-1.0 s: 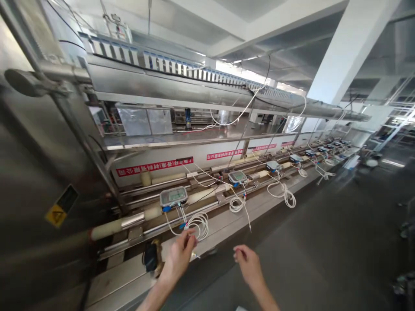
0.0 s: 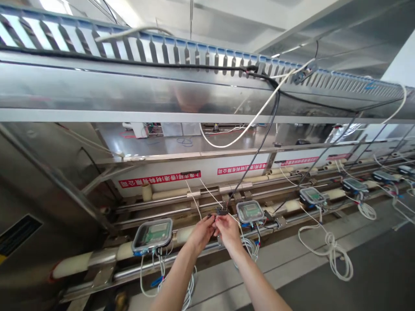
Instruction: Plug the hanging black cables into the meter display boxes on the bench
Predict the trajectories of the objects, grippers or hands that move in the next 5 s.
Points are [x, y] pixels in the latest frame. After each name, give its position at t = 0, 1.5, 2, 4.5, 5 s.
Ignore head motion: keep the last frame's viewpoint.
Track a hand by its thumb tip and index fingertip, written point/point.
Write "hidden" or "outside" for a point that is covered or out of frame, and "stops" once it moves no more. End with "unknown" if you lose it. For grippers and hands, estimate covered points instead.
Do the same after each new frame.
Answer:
black cable with clip connector: [258, 151] [258, 149] [258, 147] [268, 147] [268, 147]
short white lead with black clip: [195, 200] [184, 210] stops
short white lead with black clip: [213, 196] [213, 196] [213, 196] [213, 196] [227, 202]
left hand: [216, 216]/[216, 219] [216, 224]/[218, 212] [216, 223]/[219, 209] [270, 228]/[270, 223] [260, 243]/[256, 237]
right hand: [215, 217]/[217, 219] [220, 229]/[214, 232] [219, 243]/[212, 245] unknown

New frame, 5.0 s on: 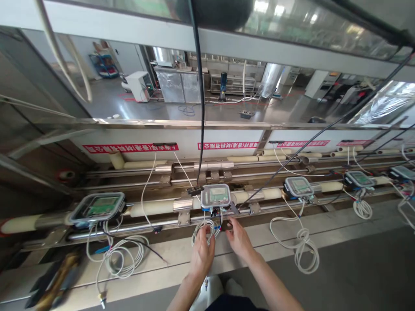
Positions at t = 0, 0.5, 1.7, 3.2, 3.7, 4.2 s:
black cable with clip connector: [311, 138] [311, 138] [322, 136] [274, 128] stops
short white lead with black clip: [191, 184] [191, 181] [181, 180] hidden hidden hidden
left hand: [212, 235]/[211, 228] [209, 222]/[205, 219] [234, 230]/[236, 224] [272, 219]/[263, 216] [319, 200]/[321, 197] [326, 195]/[327, 192]
right hand: [231, 230]/[226, 219] [221, 234]/[217, 235] [231, 234]/[229, 244] [353, 292]/[342, 289] unknown

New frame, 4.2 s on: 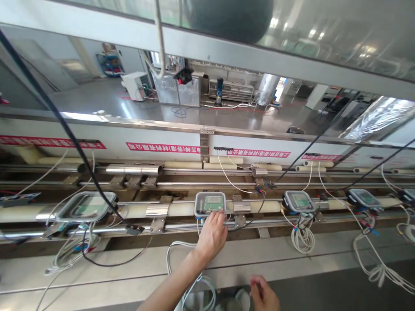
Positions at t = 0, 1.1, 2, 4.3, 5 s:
black cable with clip connector: [311, 144] [311, 144] [315, 142] [412, 148] [412, 148]
black cable with clip connector: [383, 162] [383, 162] [383, 162] [383, 162] outside
short white lead with black clip: [231, 182] [241, 172] [247, 171] hidden hidden
short white lead with black clip: hidden hidden [357, 180] [339, 180] [329, 180]
left hand: [226, 227]/[228, 222] [259, 187]/[260, 187] [268, 201]/[268, 188] [364, 203]/[353, 201] [357, 203]/[348, 200]

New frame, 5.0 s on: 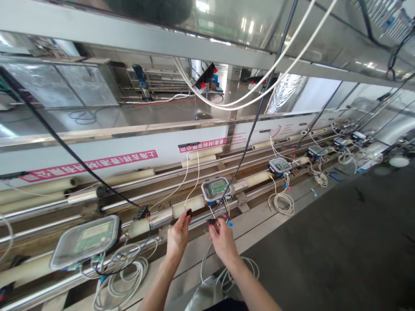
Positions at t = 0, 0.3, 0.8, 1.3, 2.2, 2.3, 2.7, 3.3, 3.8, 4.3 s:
black cable with clip connector: [253, 130] [258, 126] [270, 127] [268, 124] [259, 121] [250, 124] [242, 175] stops
left hand: [189, 218]/[190, 211] [200, 228]/[196, 214] [210, 231]/[211, 220] [198, 217]/[199, 212] [202, 216]/[200, 210] [205, 216]/[204, 211] [246, 214]/[237, 203] [321, 195]/[320, 186] [302, 173]/[303, 167] [296, 165]/[296, 162]
right hand: [212, 225]/[212, 224] [218, 228]/[216, 230] [218, 229]/[213, 232] [218, 235]/[212, 236] [245, 208]/[240, 189] [254, 215]/[249, 197] [299, 243]/[292, 225] [340, 244]/[331, 232] [329, 212]/[322, 207] [322, 190]/[316, 187]

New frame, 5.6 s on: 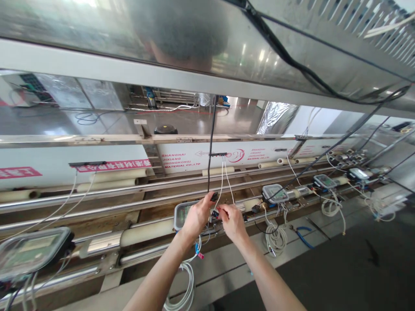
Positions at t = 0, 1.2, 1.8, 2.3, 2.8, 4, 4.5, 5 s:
black cable with clip connector: [211, 143] [289, 151] hidden hidden hidden hidden hidden hidden
black cable with clip connector: hidden outside outside outside [388, 130] hidden hidden [371, 167]
short white lead with black clip: hidden hidden [330, 160] [330, 160] [330, 160] hidden hidden [350, 158]
left hand: [208, 206]/[214, 193] [348, 277]/[352, 263] [374, 235]/[375, 228] [385, 198]/[385, 197] [387, 190]/[382, 188] unknown

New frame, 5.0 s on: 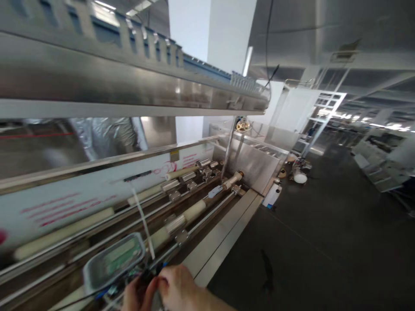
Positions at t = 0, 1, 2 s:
black cable with clip connector: [84, 296] outside outside
short white lead with black clip: [143, 219] [141, 231] [135, 241]
left hand: [154, 283]/[145, 279] [158, 285]/[163, 270] [145, 279]/[145, 260]
right hand: [162, 285]/[158, 289] [158, 307]/outside outside

